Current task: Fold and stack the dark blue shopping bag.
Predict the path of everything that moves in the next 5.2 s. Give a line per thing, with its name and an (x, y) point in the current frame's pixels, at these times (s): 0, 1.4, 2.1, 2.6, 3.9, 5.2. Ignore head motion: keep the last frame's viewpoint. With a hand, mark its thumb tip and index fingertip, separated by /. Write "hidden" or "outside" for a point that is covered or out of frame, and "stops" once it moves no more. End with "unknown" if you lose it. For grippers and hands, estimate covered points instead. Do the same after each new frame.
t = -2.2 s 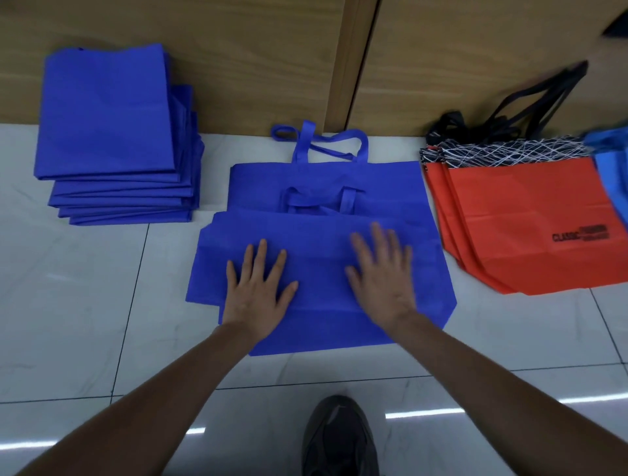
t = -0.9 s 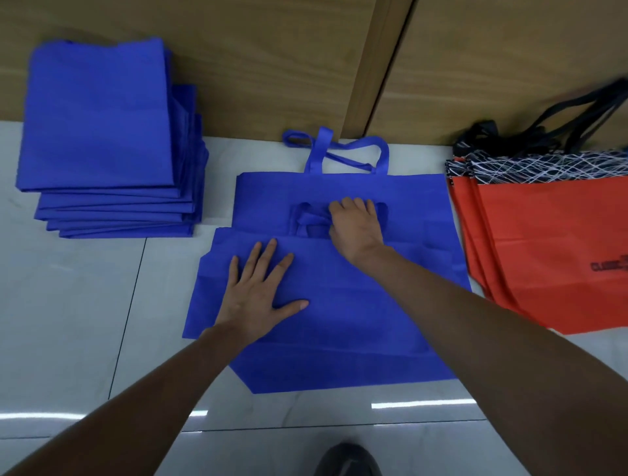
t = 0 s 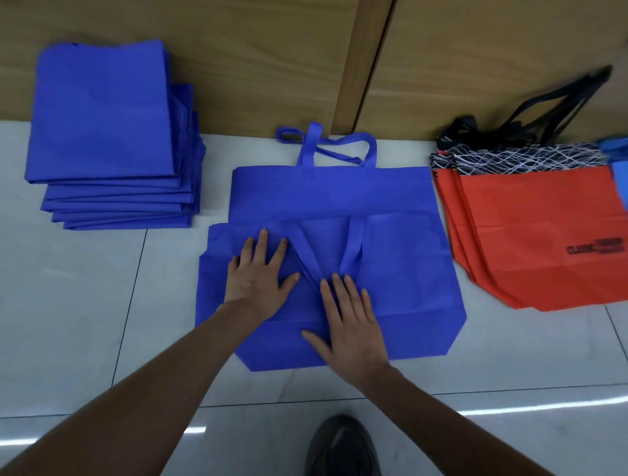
dark blue shopping bag: (329, 270) (322, 215) (321, 235) (325, 268) (299, 278) (84, 102)
left hand: (298, 271)/(284, 233) (298, 231)/(277, 254) (300, 241)/(294, 229) (299, 250)/(279, 252) (292, 297)/(265, 268) (98, 140)/(76, 101)
right hand: (308, 320)/(327, 286) (372, 253)/(366, 259) (375, 222)/(370, 229) (364, 240)/(365, 247) (329, 285)/(331, 259) (146, 88)/(184, 78)

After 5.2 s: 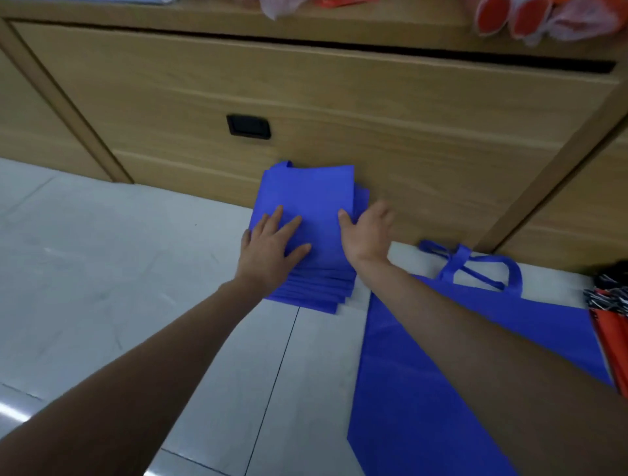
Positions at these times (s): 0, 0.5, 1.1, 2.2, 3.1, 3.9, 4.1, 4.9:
dark blue shopping bag: (461, 383) (461, 383) (543, 448) (581, 458) outside (532, 475) outside (501, 436)
left hand: (306, 242)/(296, 212) (322, 273)/(317, 247) outside/(408, 442) (347, 357)/(337, 369) (379, 384)/(355, 345) (414, 440)/(393, 391) (432, 424)/(420, 383) (422, 404)/(411, 371)
right hand: (345, 209)/(370, 202) (386, 257)/(384, 236) outside/(470, 471) (612, 445)/(607, 454) (502, 419)/(514, 386) (558, 473)/(562, 433) (493, 430)/(486, 393) (471, 329)/(472, 319)

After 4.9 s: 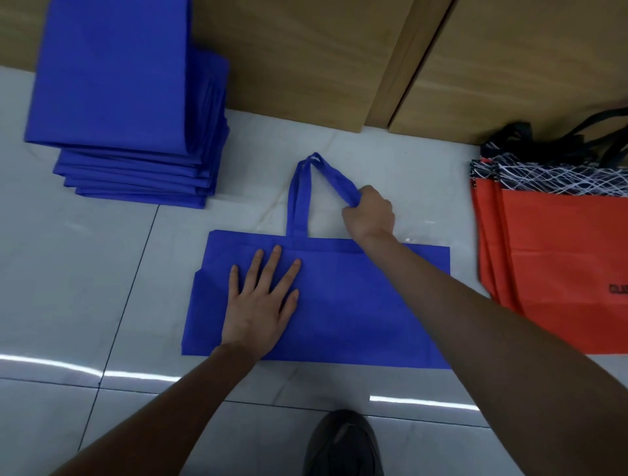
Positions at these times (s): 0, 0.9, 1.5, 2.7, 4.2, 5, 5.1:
dark blue shopping bag: (322, 302) (314, 304) (301, 288) (303, 287) (309, 216) (306, 221) (305, 222)
left hand: (295, 287)/(291, 259) (250, 262)/(242, 285) (292, 276)/(298, 243) (291, 320)/(291, 277) (267, 228)/(250, 249) (296, 237)/(287, 212) (293, 239)/(280, 215)
right hand: (354, 209)/(358, 200) (331, 336)/(335, 308) (336, 284)/(318, 266) (309, 237)/(295, 218) (360, 226)/(357, 236) (300, 197)/(304, 165) (300, 193)/(310, 160)

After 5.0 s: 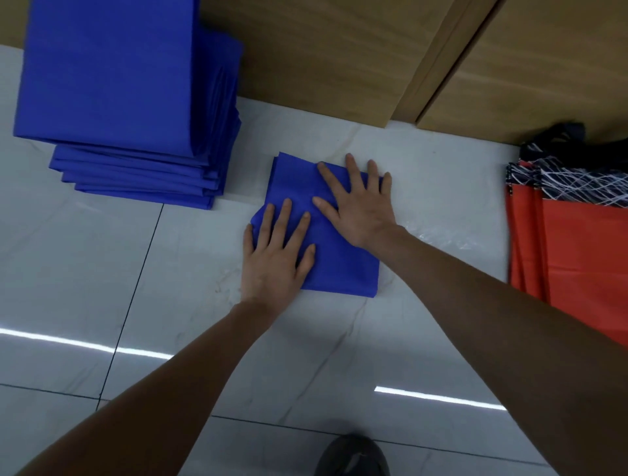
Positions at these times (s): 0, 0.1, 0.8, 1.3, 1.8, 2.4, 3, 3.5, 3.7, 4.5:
dark blue shopping bag: (322, 226) (321, 227) (313, 257) (312, 255) (310, 253) (305, 279) outside (108, 50) (106, 49) (158, 102)
stack of folded dark blue bags: (129, 118) (129, 118) (129, 118) (129, 118) (129, 118) (129, 118) (129, 118) (129, 118) (129, 118) (162, 137)
left hand: (311, 245)/(301, 215) (308, 247)/(293, 218) (289, 270)/(273, 242) (280, 237)/(255, 208) (291, 286)/(265, 263) (276, 293)/(237, 239) outside (58, 128)/(26, 57) (113, 131)/(97, 77) (105, 85)/(72, 97)
right hand: (316, 200)/(322, 164) (316, 196)/(329, 158) (302, 263)/(296, 230) (300, 229)/(298, 195) (329, 267)/(334, 233) (344, 280)/(371, 253) outside (164, 59)/(223, 37) (117, 100)/(81, 44) (196, 93)/(257, 118)

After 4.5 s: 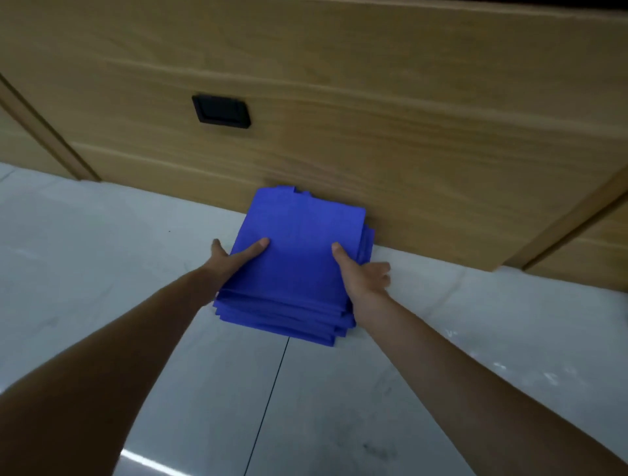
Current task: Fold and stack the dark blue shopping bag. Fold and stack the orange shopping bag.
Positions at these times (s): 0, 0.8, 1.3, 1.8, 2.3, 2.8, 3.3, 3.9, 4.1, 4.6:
dark blue shopping bag: (296, 247) (392, 264) (398, 271) (393, 266) (393, 254) (398, 252) (391, 248) stops
stack of folded dark blue bags: (294, 275) (390, 296) (400, 298) (393, 293) (393, 284) (397, 279) (388, 274) stops
left hand: (267, 239)/(230, 241) (364, 260)/(346, 275) (401, 354)/(385, 255) (381, 361)/(375, 267) (355, 353)/(382, 266) (354, 341)/(386, 263) (410, 396)/(420, 348) outside outside outside/(572, 466)
right hand: (333, 245)/(372, 260) (442, 265)/(437, 263) (427, 345)/(432, 270) (428, 329)/(430, 267) (402, 369)/(401, 291) (411, 366)/(430, 283) (526, 430)/(505, 369) outside outside outside

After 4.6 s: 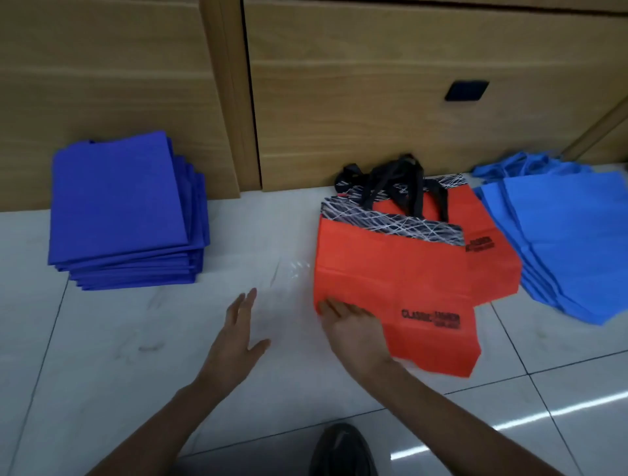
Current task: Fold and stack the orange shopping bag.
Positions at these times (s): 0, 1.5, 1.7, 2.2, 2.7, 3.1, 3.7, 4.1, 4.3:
orange shopping bag with black handles: (397, 287) (314, 313) (310, 314) (312, 315) (312, 316) (312, 315) (315, 313) (312, 317) (311, 317)
left hand: (271, 339)/(260, 291) (287, 323)/(282, 302) (313, 330)/(298, 306) (288, 307)/(283, 283) (285, 308)/(278, 282) (293, 306)/(279, 290) (256, 299)/(252, 276) (297, 311)/(291, 287) (301, 312)/(294, 288)
right hand: (333, 330)/(324, 317) (412, 329)/(410, 350) (411, 319)/(419, 315) (317, 315)/(316, 291) (356, 315)/(356, 291) (310, 313)/(316, 296) (362, 316)/(368, 288) (345, 311)/(349, 288) (354, 268)/(372, 261)

